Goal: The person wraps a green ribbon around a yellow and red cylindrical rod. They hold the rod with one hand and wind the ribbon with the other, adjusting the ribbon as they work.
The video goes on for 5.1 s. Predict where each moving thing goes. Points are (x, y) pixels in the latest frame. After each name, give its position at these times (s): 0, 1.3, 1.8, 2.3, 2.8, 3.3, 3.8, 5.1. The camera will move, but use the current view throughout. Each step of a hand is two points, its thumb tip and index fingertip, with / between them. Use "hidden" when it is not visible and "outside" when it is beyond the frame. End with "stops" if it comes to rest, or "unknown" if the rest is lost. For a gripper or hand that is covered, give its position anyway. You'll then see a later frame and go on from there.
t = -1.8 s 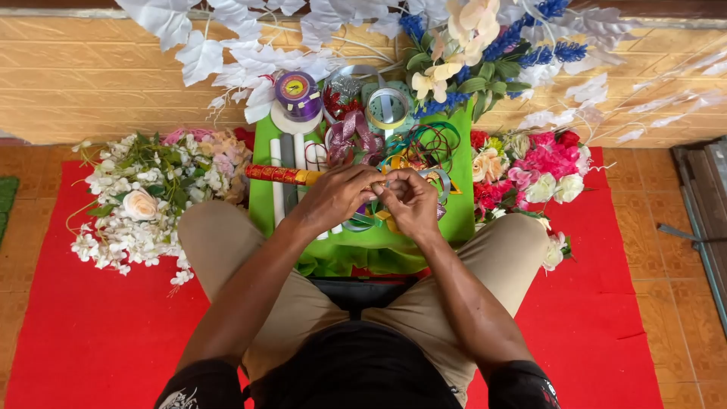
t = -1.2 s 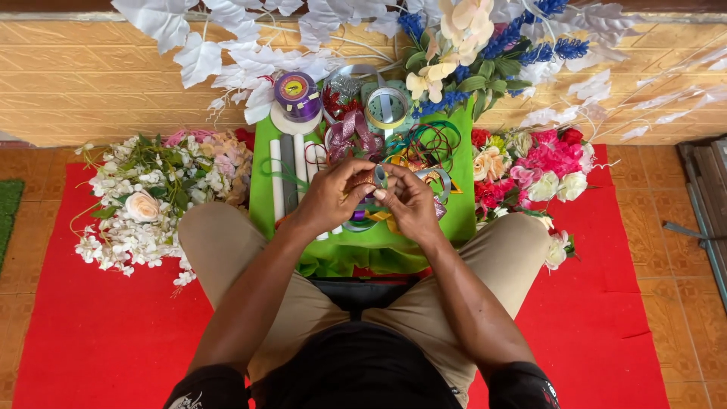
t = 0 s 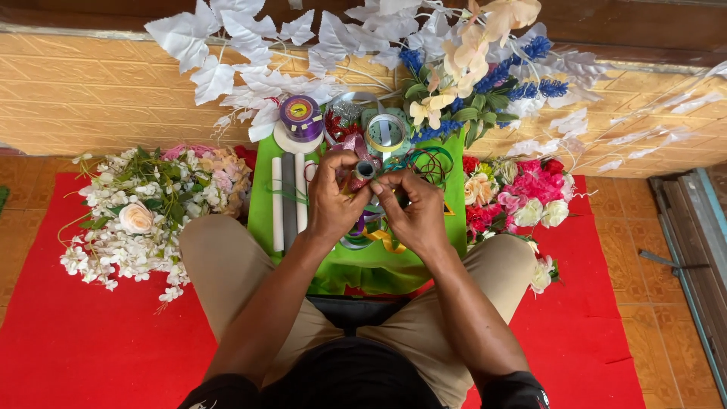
yellow and red cylindrical rod: (359, 180) (344, 203) (348, 202) (360, 224) (363, 234) (363, 241) stops
green ribbon: (292, 194) (363, 173) (349, 162) (356, 168) (340, 176) (340, 182) (341, 187) (340, 190)
left hand: (374, 178)/(354, 163) (347, 160)/(336, 141) (354, 169)/(335, 156) (329, 174)/(335, 164) (320, 182)/(329, 177) (324, 185)/(332, 179) (329, 187)/(337, 180) (332, 191)/(338, 181)
right hand: (377, 182)/(376, 185) (349, 222)/(372, 186) (351, 220)/(362, 174) (358, 223)/(355, 191) (359, 224)/(350, 202) (361, 227)/(347, 209) (353, 234)/(347, 215) (359, 225)/(348, 211)

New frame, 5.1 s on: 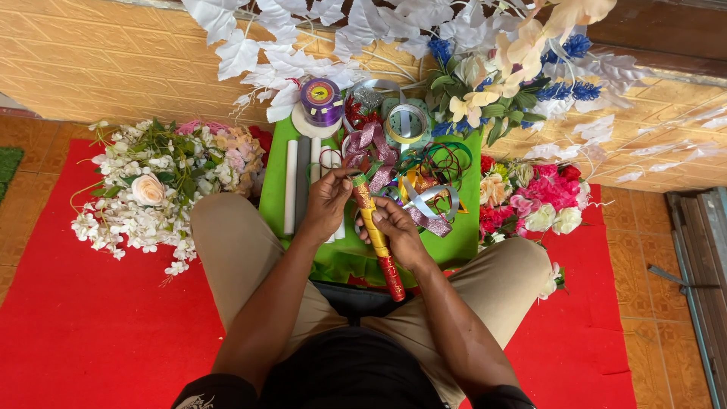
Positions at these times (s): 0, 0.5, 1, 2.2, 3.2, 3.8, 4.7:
yellow and red cylindrical rod: (378, 237) (380, 240) (380, 238) (376, 241) (380, 238) (378, 240) (352, 190)
green ribbon: (359, 178) (358, 180) (355, 180) (357, 180) (360, 179) (358, 178) (317, 160)
left hand: (351, 179)/(358, 169) (352, 183)/(349, 184) (341, 178)/(342, 186) (348, 178)/(348, 177) (355, 183)/(356, 182) (355, 186)/(362, 184) (312, 160)/(320, 166)

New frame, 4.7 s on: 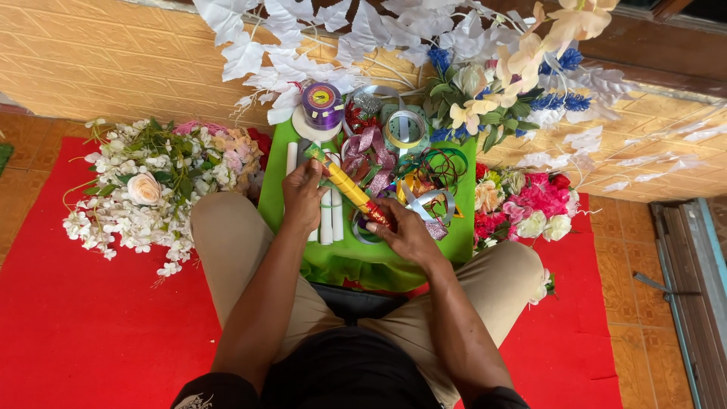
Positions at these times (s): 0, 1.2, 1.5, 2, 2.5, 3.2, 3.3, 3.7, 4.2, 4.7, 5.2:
yellow and red cylindrical rod: (353, 192) (376, 173) (374, 178) (370, 182) (367, 194) (381, 175) (382, 175) (382, 173) (379, 181) (379, 186) (386, 181)
green ribbon: (319, 162) (347, 153) (347, 154) (346, 156) (347, 167) (359, 162) (360, 163) (360, 163) (359, 166) (363, 168) (370, 168)
left hand: (314, 162)/(322, 168) (343, 173)/(347, 172) (340, 172)/(345, 170) (340, 172)/(345, 172) (343, 176)/(346, 177) (350, 180)/(353, 179) (351, 182)/(355, 180) (352, 183)/(356, 181) (352, 183)/(358, 181) (356, 184)/(360, 183) (359, 187)/(363, 186)
right hand: (372, 228)/(374, 205) (394, 215)/(389, 206) (382, 224)/(383, 212) (383, 225)/(383, 204) (380, 227)/(370, 216) (385, 215)/(388, 200) (388, 213)/(391, 199) (390, 211)/(391, 202) (387, 217)/(388, 202) (388, 215)/(382, 205) (391, 213)/(390, 196)

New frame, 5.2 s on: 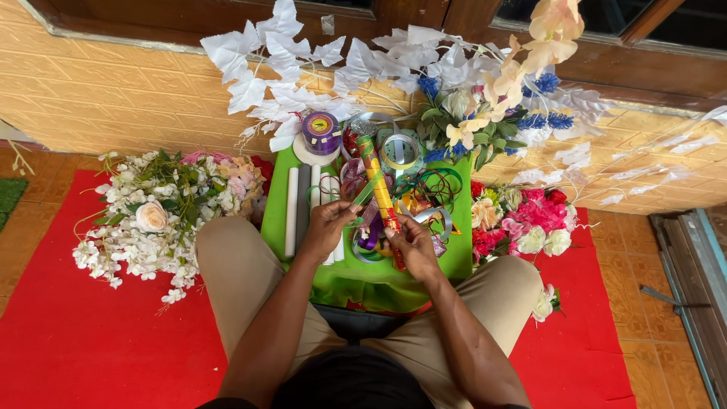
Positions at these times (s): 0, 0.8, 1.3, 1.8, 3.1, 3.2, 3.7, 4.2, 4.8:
yellow and red cylindrical rod: (383, 201) (381, 202) (377, 203) (372, 214) (386, 199) (383, 200) (387, 201) (385, 207) (380, 206)
left hand: (357, 208)/(360, 207) (362, 212)/(364, 212) (368, 213)/(370, 215) (367, 214)/(369, 218) (370, 199)/(375, 200) (372, 202)/(378, 202) (365, 205)/(370, 206) (377, 201)/(381, 205) (371, 201)/(374, 205)
right hand: (389, 232)/(387, 216) (380, 237)/(384, 219) (378, 238)/(380, 221) (381, 244)/(374, 232) (386, 232)/(395, 213) (388, 231)/(397, 211) (390, 234)/(388, 222) (393, 238)/(382, 226) (391, 236)/(380, 228)

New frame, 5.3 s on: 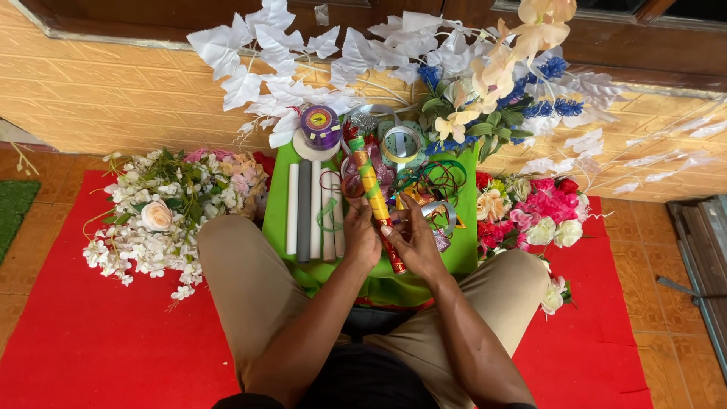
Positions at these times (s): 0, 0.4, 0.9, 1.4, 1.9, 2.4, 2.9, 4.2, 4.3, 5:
yellow and red cylindrical rod: (377, 203) (391, 209) (392, 210) (388, 214) (388, 200) (370, 116) (328, 82) (331, 179) (347, 187) (357, 198)
green ribbon: (371, 191) (386, 199) (385, 200) (378, 196) (372, 179) (360, 131) (324, 116) (326, 188) (341, 189) (352, 201)
left hand: (364, 199)/(371, 202) (380, 203)/(384, 212) (381, 205)/(376, 199) (380, 194)/(382, 176) (381, 182)/(381, 169) (345, 108)/(337, 89) (299, 77)/(288, 57) (311, 174)/(301, 161) (338, 180)/(327, 164) (355, 196)/(350, 178)
right hand: (384, 227)/(401, 194) (386, 229)/(396, 191) (392, 224)/(396, 195) (391, 226)/(388, 192) (423, 201)/(394, 185) (368, 201)/(362, 169) (346, 206)/(342, 169) (432, 199)/(432, 188) (423, 199)/(420, 190) (378, 230)/(378, 202)

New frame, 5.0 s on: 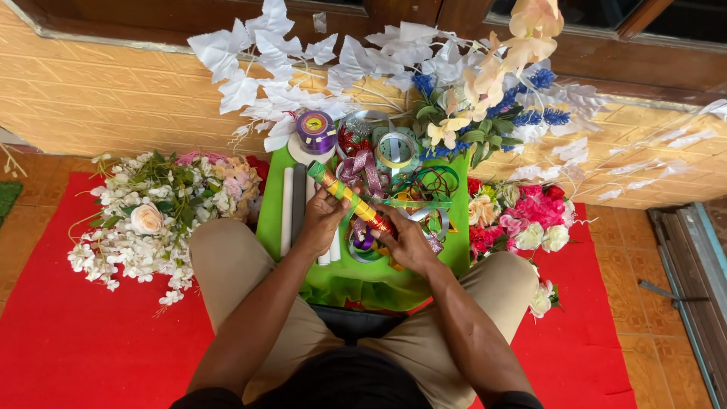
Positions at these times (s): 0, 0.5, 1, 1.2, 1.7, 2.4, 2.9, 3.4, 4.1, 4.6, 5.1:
left hand: (351, 200)/(346, 182) (355, 202)/(351, 186) (358, 209)/(351, 184) (359, 208)/(351, 185) (359, 207)/(352, 190) (352, 203)/(340, 188) (350, 200)/(349, 201) (352, 200)/(357, 200) (358, 206)/(356, 199) (362, 206)/(361, 202) (358, 204)/(356, 194)
right hand: (374, 234)/(374, 206) (378, 235)/(370, 213) (378, 234)/(370, 215) (378, 234)/(370, 215) (381, 232)/(371, 216) (376, 235)/(377, 222) (376, 230)/(374, 223) (379, 235)/(367, 231) (377, 228)/(375, 199) (379, 228)/(376, 204) (396, 215)/(386, 199)

